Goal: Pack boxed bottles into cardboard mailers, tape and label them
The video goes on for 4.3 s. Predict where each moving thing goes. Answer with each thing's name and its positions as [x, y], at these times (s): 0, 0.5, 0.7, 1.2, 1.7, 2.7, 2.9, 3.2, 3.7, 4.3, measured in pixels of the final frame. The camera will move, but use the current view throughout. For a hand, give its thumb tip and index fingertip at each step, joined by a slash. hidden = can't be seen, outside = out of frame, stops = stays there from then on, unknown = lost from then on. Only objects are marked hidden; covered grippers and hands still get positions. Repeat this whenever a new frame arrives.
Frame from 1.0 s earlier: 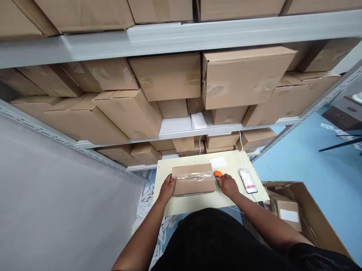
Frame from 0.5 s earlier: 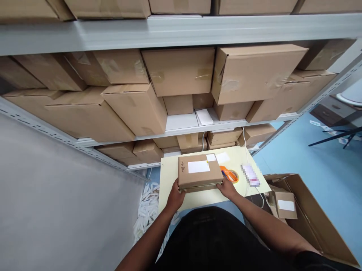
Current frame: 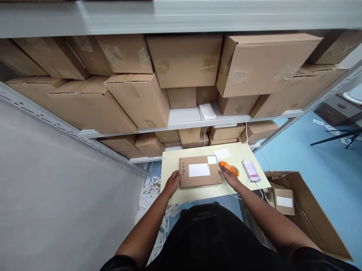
orange and blue tape dispenser: [229, 169] [228, 169] [230, 169] [238, 174] [230, 190] [249, 189] [241, 204] [235, 204] [229, 203] [228, 198]
left hand: [180, 173]/[180, 171] [183, 173]/[180, 167] [198, 176]/[200, 172] [230, 161]/[227, 167] [224, 178]/[219, 182] [233, 167]/[230, 169] [228, 169]/[227, 169] [224, 173]/[223, 170] [230, 166]/[229, 167] [230, 213]/[230, 214]
right hand: [222, 171]/[220, 168] [226, 173]/[227, 173] [229, 175]/[228, 175] [239, 183]/[238, 184] [232, 190]/[233, 199] [249, 187]/[249, 197] [241, 197]/[236, 204] [235, 196]/[229, 200] [229, 197]/[223, 200] [227, 197]/[222, 201]

